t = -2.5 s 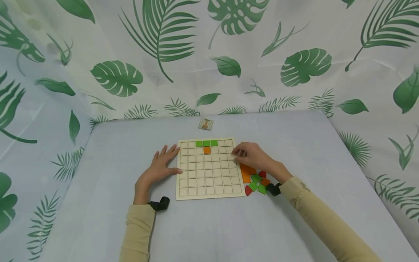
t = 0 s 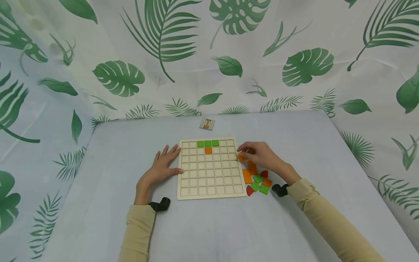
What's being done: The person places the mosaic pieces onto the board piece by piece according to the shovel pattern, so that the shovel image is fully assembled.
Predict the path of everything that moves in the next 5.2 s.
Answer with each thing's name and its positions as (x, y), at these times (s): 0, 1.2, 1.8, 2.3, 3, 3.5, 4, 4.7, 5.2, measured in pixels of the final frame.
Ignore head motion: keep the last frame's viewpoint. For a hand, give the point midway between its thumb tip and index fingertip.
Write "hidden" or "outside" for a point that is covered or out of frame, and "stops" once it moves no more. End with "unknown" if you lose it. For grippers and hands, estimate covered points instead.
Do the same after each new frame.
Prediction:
orange square tile: (241, 158) (224, 154) (219, 154) (213, 156) (209, 156) stops
right hand: (246, 154) (232, 153) (226, 154) (221, 155) (217, 156) (217, 157) (218, 156) (228, 156) (240, 161)

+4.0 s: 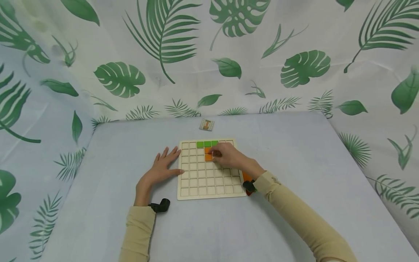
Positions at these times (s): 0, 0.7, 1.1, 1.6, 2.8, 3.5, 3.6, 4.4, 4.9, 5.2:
orange square tile: hidden hidden hidden (252, 163) (250, 164) (249, 162) (247, 161) (236, 160) (230, 161) (227, 161)
right hand: (218, 156) (228, 156) (239, 162) (250, 164) (255, 164) (254, 160) (252, 160) (243, 158) (238, 160) (235, 161)

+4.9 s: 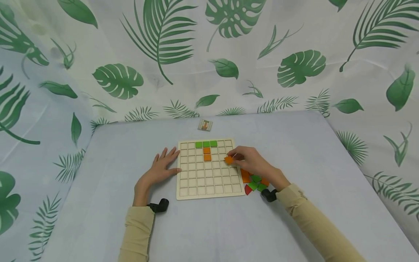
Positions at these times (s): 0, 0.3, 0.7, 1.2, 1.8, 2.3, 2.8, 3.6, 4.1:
orange square tile: (228, 160) (226, 160) (222, 161) (215, 163) (210, 164) stops
right hand: (236, 160) (233, 160) (230, 161) (223, 162) (216, 163) stops

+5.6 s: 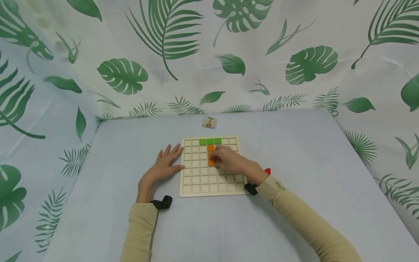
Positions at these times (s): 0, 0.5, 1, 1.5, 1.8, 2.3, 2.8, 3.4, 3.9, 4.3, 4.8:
orange square tile: hidden hidden hidden hidden hidden (248, 171) (248, 171) (248, 169) (247, 168) (246, 165) (241, 164)
right hand: (219, 162) (222, 161) (230, 164) (236, 166) (240, 168) (248, 169) (252, 171) (254, 170) (253, 168) (252, 164) (247, 162)

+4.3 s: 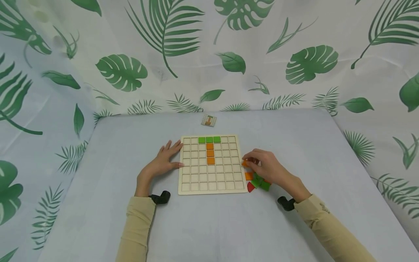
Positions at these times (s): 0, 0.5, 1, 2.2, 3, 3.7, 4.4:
orange square tile: (245, 164) (240, 163) (232, 165) (218, 167) (212, 168) stops
right hand: (252, 163) (247, 160) (241, 165) (226, 166) (220, 167) stops

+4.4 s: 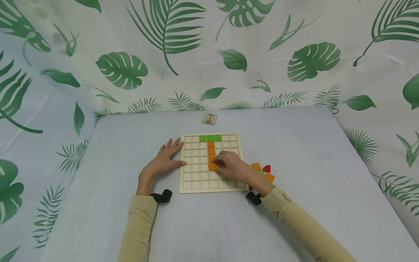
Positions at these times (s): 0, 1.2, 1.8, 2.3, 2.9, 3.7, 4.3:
right hand: (221, 167) (234, 165) (246, 167) (253, 172) (254, 174) (255, 169) (254, 165)

